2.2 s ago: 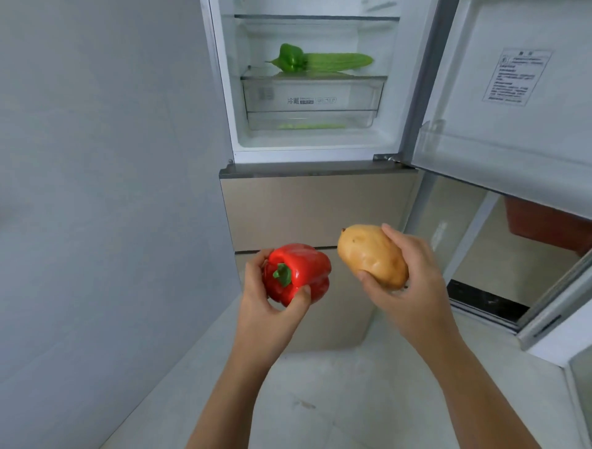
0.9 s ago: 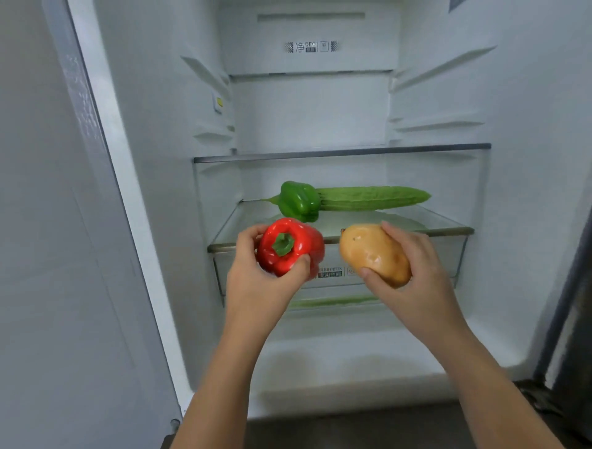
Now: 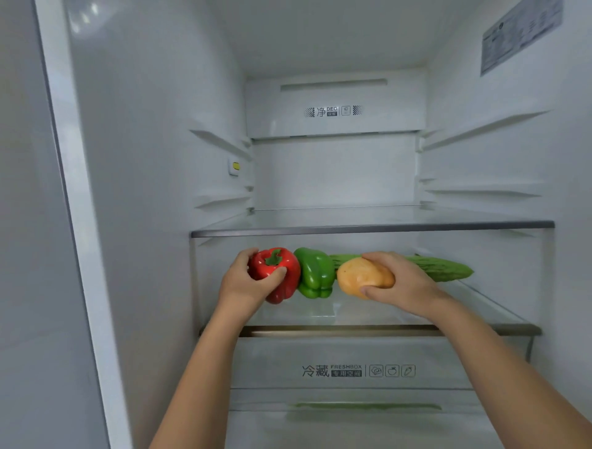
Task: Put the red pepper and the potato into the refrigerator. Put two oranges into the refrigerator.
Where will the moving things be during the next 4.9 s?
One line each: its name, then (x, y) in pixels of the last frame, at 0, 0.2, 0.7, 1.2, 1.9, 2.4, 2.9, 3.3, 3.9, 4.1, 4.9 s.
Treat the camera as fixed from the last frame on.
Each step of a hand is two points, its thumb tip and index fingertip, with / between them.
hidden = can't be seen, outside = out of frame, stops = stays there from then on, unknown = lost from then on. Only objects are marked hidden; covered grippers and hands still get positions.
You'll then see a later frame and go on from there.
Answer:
left hand: (287, 267)/(262, 246) (285, 275)/(264, 243) (286, 281)/(256, 243) (286, 290)/(252, 248) outside unknown
right hand: (360, 289)/(358, 253) (361, 288)/(358, 252) (360, 289)/(358, 251) (358, 287)/(357, 264) outside/(246, 427) unknown

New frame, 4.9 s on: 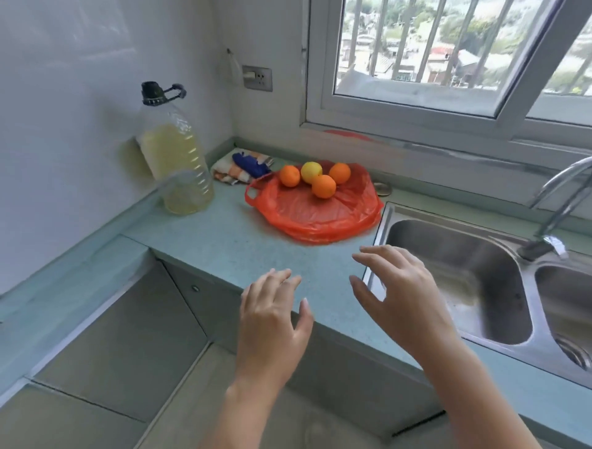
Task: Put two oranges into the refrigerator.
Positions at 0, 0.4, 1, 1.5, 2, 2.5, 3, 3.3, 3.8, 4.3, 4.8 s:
small orange with green stem: (290, 176) (290, 176) (290, 176) (290, 176) (292, 176) (292, 176) (291, 160) (299, 153) (335, 186) (463, 334) hidden
orange: (324, 186) (324, 186) (324, 186) (324, 186) (322, 183) (322, 182) (327, 166) (336, 164) (370, 202) (560, 437) hidden
left hand: (303, 299)/(300, 280) (275, 189)/(274, 183) (277, 170)/(278, 162) (288, 170)/(288, 162) (296, 180)/(290, 166) (297, 181)/(289, 165) (298, 166)/(288, 148) (306, 162)/(300, 142) (335, 201)/(343, 173) (453, 372)/(484, 314) unknown
right hand: (355, 273)/(356, 259) (308, 184)/(310, 177) (315, 177)/(318, 169) (322, 184)/(326, 178) (317, 187)/(323, 173) (313, 185)/(323, 169) (318, 172)/(333, 150) (322, 167)/(344, 146) (350, 197)/(387, 185) (518, 410)/outside unknown

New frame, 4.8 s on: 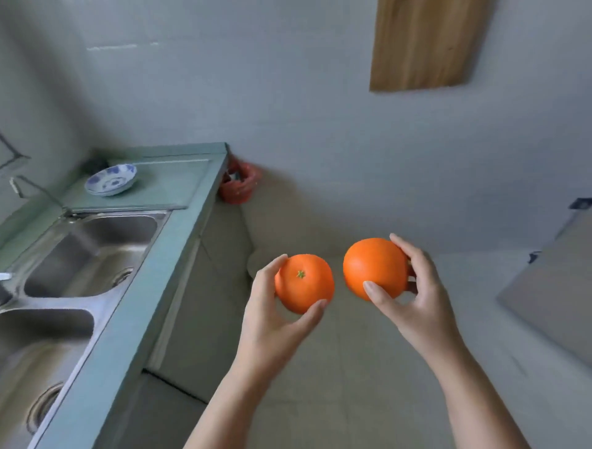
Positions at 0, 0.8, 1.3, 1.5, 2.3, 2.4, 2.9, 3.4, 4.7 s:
small orange with green stem: (304, 283) (481, 127) outside outside outside outside outside outside outside
orange: (376, 268) (545, 127) outside outside outside outside outside outside outside
left hand: (328, 306)/(292, 254) (491, 133)/(476, 114) outside outside outside outside outside outside outside
right hand: (368, 286)/(389, 232) (532, 125)/(576, 101) outside outside outside outside outside outside outside

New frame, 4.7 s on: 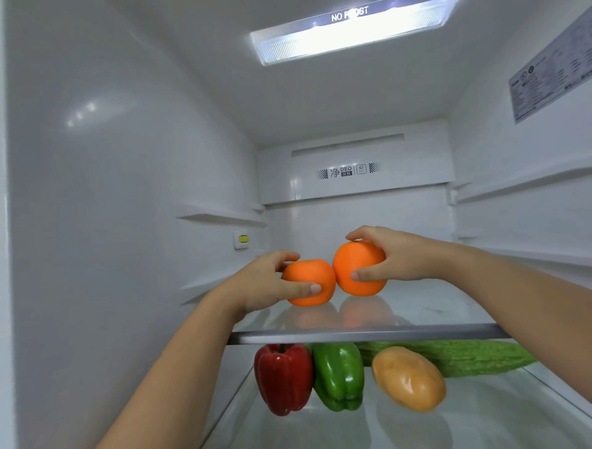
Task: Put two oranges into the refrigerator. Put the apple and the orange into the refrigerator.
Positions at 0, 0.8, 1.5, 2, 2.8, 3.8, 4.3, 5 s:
left hand: (318, 285)/(303, 252) (301, 275)/(291, 235) unknown
right hand: (348, 273)/(342, 233) (337, 248)/(319, 217) unknown

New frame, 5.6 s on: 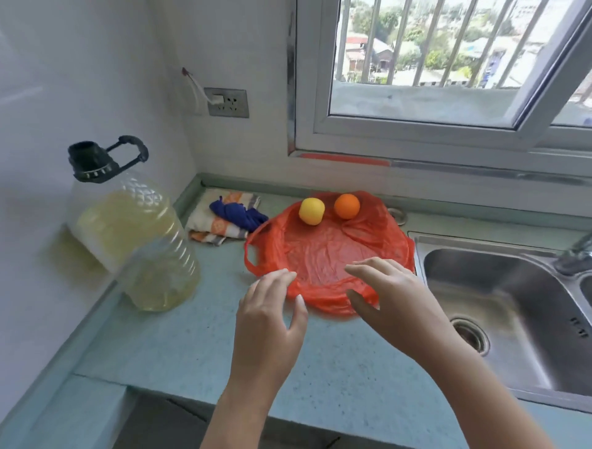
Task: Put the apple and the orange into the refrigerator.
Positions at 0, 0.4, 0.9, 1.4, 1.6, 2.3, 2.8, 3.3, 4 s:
orange: (347, 206) (347, 206) (347, 206) (346, 205) (345, 205) (348, 206) (365, 220) (376, 239) outside
yellow apple: (312, 211) (312, 211) (312, 211) (313, 211) (313, 213) (315, 213) (324, 216) (308, 226) (441, 394)
left hand: (299, 294)/(297, 271) (302, 227)/(302, 219) (319, 207)/(317, 198) (323, 215)/(321, 196) (322, 217)/(317, 193) (325, 220)/(311, 194) (337, 223)/(316, 195) (318, 247)/(300, 203) outside/(448, 357)
right hand: (349, 293)/(346, 271) (349, 232)/(351, 216) (350, 203)/(353, 193) (346, 207)/(349, 195) (342, 210)/(346, 192) (340, 208)/(357, 189) (356, 218)/(379, 209) (356, 244)/(393, 214) outside

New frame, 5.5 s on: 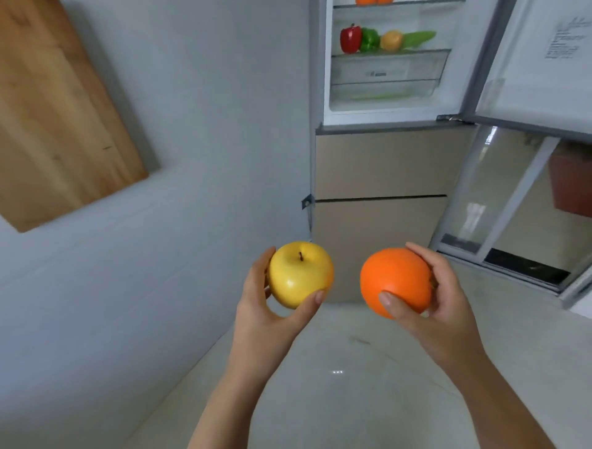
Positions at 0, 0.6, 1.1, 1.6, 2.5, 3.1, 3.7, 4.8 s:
orange: (396, 282) (475, 142) (456, 101) (418, 45) outside outside outside outside
yellow apple: (301, 274) (416, 150) (411, 108) (385, 51) outside outside outside outside
left hand: (323, 301)/(283, 249) (431, 158)/(403, 139) (424, 115)/(401, 100) (394, 55)/(379, 41) outside outside outside outside
right hand: (385, 305)/(407, 243) (469, 144)/(492, 114) (453, 103)/(465, 78) (410, 48)/(427, 24) outside outside outside outside

